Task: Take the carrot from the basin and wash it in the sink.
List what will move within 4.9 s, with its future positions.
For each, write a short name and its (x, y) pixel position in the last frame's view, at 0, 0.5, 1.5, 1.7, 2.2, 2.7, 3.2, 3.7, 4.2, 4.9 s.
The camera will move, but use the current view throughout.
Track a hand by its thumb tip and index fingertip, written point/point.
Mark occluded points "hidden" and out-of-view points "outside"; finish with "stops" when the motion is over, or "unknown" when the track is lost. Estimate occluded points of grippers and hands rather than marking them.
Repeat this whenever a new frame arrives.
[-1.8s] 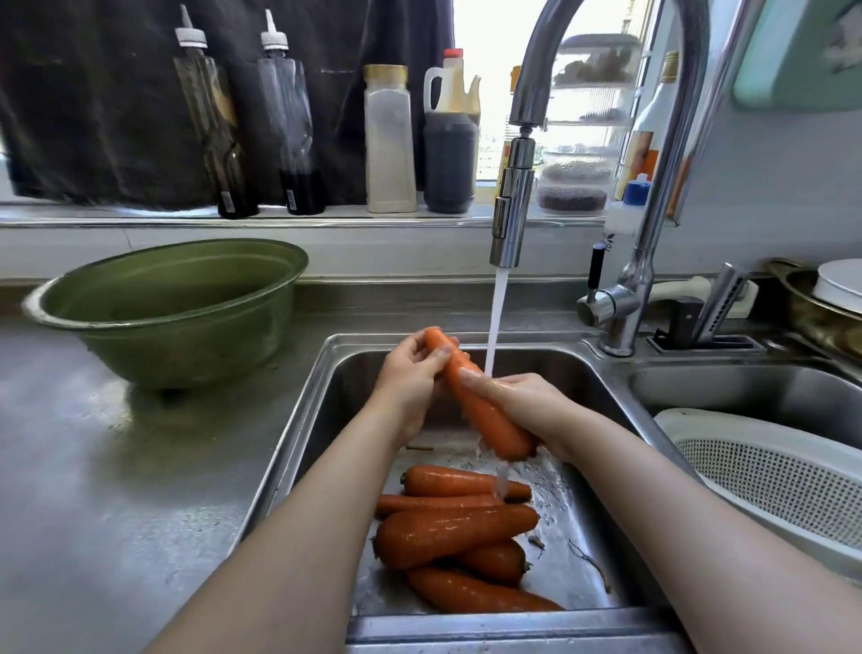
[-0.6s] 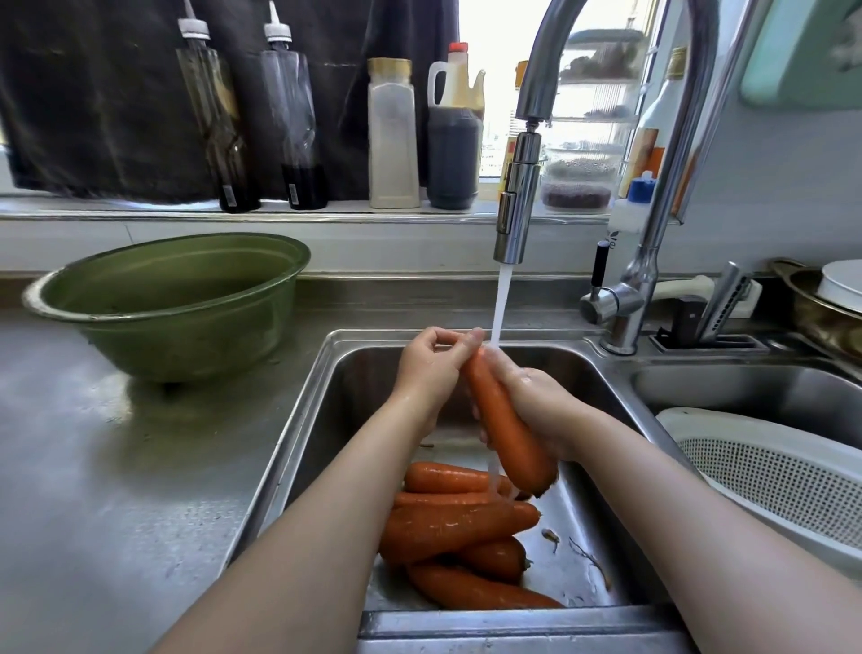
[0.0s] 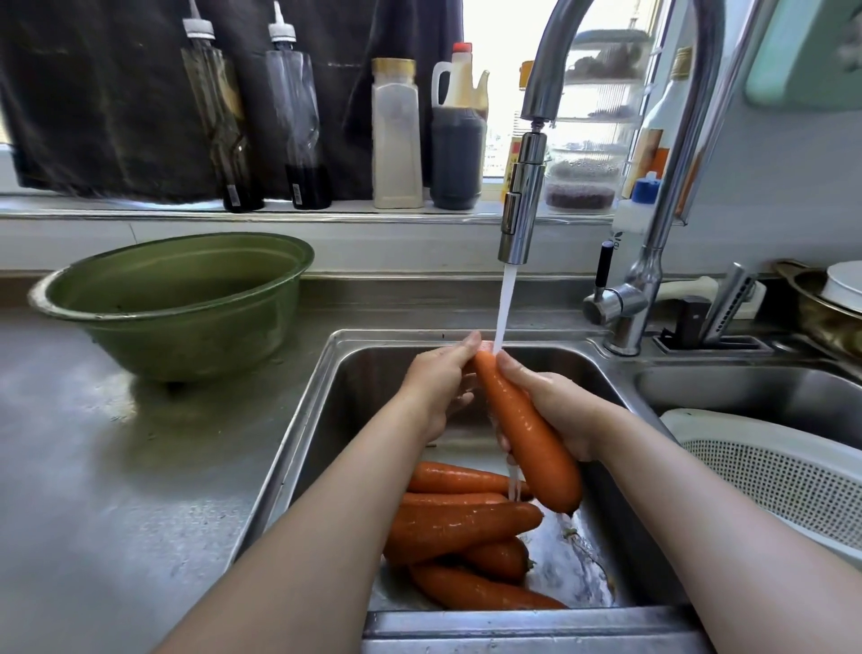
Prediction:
large orange carrot: (528, 432) (520, 436) (449, 409) (449, 408) (455, 409) (464, 402) (471, 395) (479, 386) (476, 391) (478, 397)
left hand: (480, 336)/(492, 348) (475, 329)/(485, 343) (453, 378)/(460, 424) (462, 373)/(463, 411) (459, 373)/(475, 420) (468, 366)/(470, 398) (464, 364)/(448, 374) (475, 355)/(466, 364) (470, 358)/(461, 365) (454, 341)/(450, 356)
right hand: (492, 356)/(483, 411) (483, 355)/(472, 400) (487, 358)/(482, 333) (488, 346)/(489, 339) (475, 364)/(485, 341) (472, 370)/(490, 349) (497, 365)/(507, 380) (500, 354)/(494, 369) (493, 355)/(488, 381) (481, 367)/(476, 393)

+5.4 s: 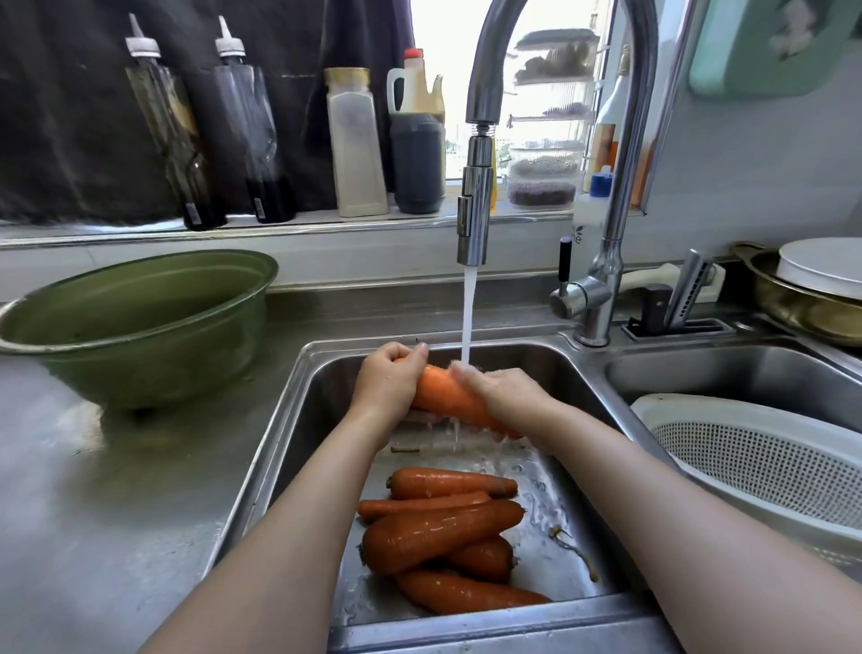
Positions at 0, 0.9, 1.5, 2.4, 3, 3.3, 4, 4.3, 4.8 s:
large orange carrot: (455, 398) (468, 394) (454, 385) (449, 398) (470, 396) (496, 406) (490, 412) (482, 421) (487, 414)
left hand: (428, 341)/(428, 363) (422, 349)/(426, 338) (406, 345)/(403, 343) (434, 401)/(438, 462) (444, 357)/(470, 378) (450, 348)/(481, 357) (449, 350)/(468, 344) (453, 332)/(460, 340) (442, 325)/(462, 349)
right hand: (454, 362)/(461, 399) (467, 368)/(464, 417) (477, 379)/(453, 401) (462, 348)/(464, 334) (476, 354)/(471, 381) (488, 350)/(481, 406) (474, 374)/(458, 399) (455, 398)/(445, 390) (458, 428)/(450, 405)

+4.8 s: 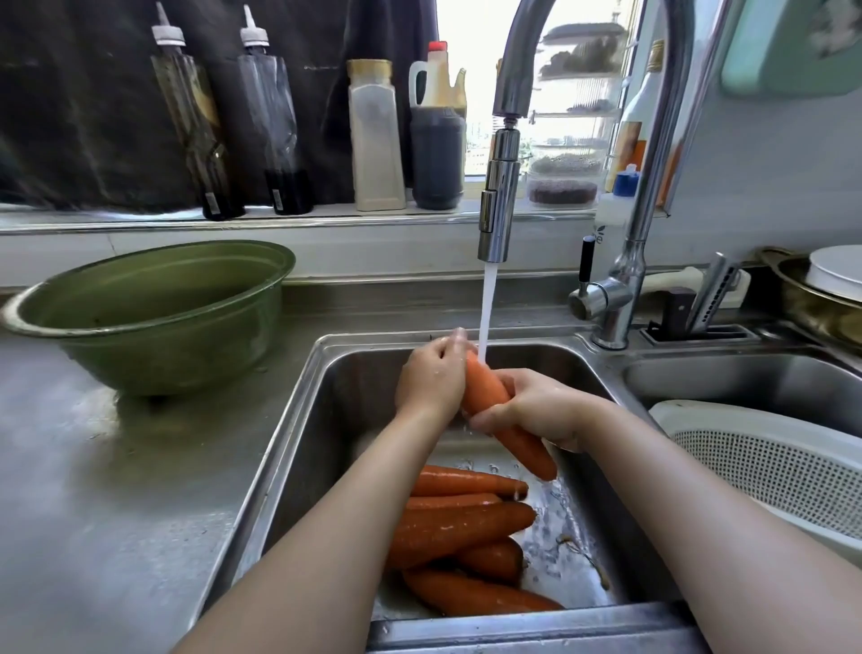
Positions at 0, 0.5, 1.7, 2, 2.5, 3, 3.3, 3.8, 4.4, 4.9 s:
large orange carrot: (502, 414) (506, 423) (509, 401) (511, 405) (519, 392) (484, 402) (493, 403) (455, 387) (434, 395) (495, 398)
left hand: (459, 321)/(478, 346) (469, 338)/(474, 338) (457, 341)/(475, 328) (471, 328)/(477, 335) (470, 338)/(481, 315) (428, 326)/(444, 337) (468, 378)/(462, 357) (408, 366)/(404, 375) (392, 384)/(389, 411) (437, 404)/(454, 424)
right hand: (472, 426)/(464, 403) (467, 405)/(463, 396) (484, 362)/(472, 388) (493, 355)/(470, 409) (508, 330)/(475, 394) (462, 399)/(452, 407) (490, 367)/(482, 416) (497, 358)/(484, 387) (472, 359)/(446, 375) (556, 353)/(544, 389)

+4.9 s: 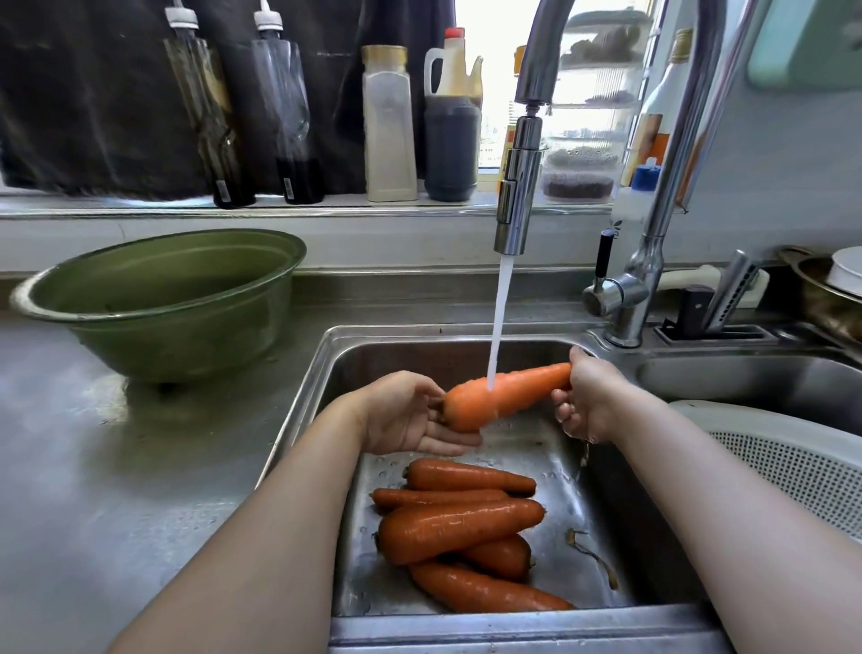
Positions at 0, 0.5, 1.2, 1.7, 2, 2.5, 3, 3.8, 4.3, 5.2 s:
large orange carrot: (504, 394) (469, 431) (475, 451) stops
small orange carrot: hidden hidden (172, 312) (172, 312) (172, 312) (163, 323) (222, 259) (484, 395) (497, 416) (511, 412)
left hand: (447, 398)/(464, 419) (442, 413)/(443, 400) (447, 385)/(444, 392) (223, 238)/(231, 248) (147, 268)/(167, 262) (153, 303)/(182, 277) (188, 286)/(212, 254) (473, 377)/(466, 379) (478, 394)/(487, 401) (484, 349)/(494, 357)
right hand: (569, 350)/(556, 386) (523, 448)/(507, 425) (448, 400)/(456, 422) (253, 226)/(244, 237) (155, 286)/(186, 289) (187, 335)/(203, 335) (227, 234)/(225, 250) (493, 384)/(484, 389) (508, 383)/(528, 424) (491, 359)/(477, 413)

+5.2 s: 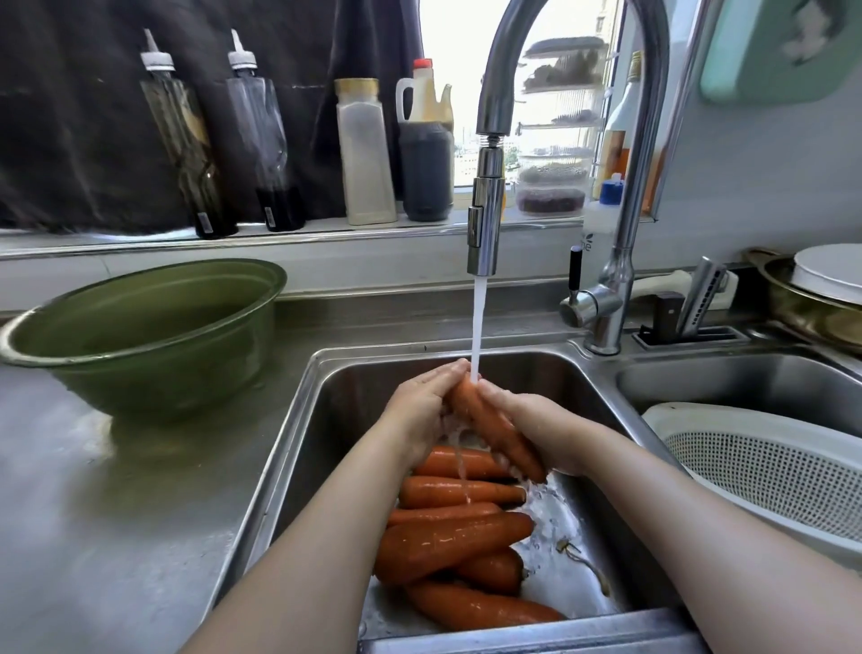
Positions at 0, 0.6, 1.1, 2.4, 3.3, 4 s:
small orange carrot: (496, 426) (495, 443) (472, 411) (461, 406) (458, 400) (469, 403)
left hand: (465, 367)/(477, 373) (468, 364)/(482, 363) (469, 406)/(483, 417) (469, 425)/(451, 398) (452, 381)/(453, 394) (451, 369)/(445, 409)
right hand: (473, 376)/(463, 429) (456, 380)/(449, 408) (464, 395)/(485, 351) (482, 365)/(467, 390) (454, 374)/(460, 378) (484, 361)/(483, 384)

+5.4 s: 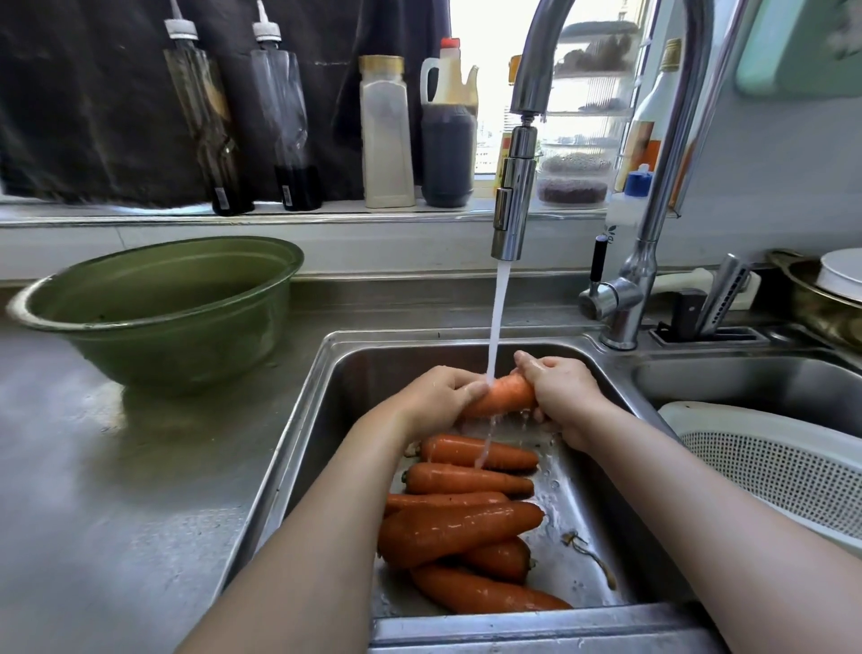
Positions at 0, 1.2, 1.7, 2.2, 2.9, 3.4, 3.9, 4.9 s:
small orange carrot: (496, 396) (475, 400) (461, 403) (459, 406) (452, 406) (473, 414) (483, 408) (479, 401)
left hand: (487, 377)/(500, 384) (483, 378)/(467, 411) (476, 374)/(466, 406) (477, 368)/(468, 408) (476, 366)/(482, 400) (480, 365)/(503, 396) (493, 387)/(510, 389) (494, 398)/(507, 389)
right hand: (515, 348)/(509, 377) (491, 374)/(468, 377) (489, 349)/(469, 368) (487, 342)/(470, 365) (481, 348)/(468, 357) (496, 347)/(485, 362) (508, 348)/(492, 348) (503, 347)/(492, 347)

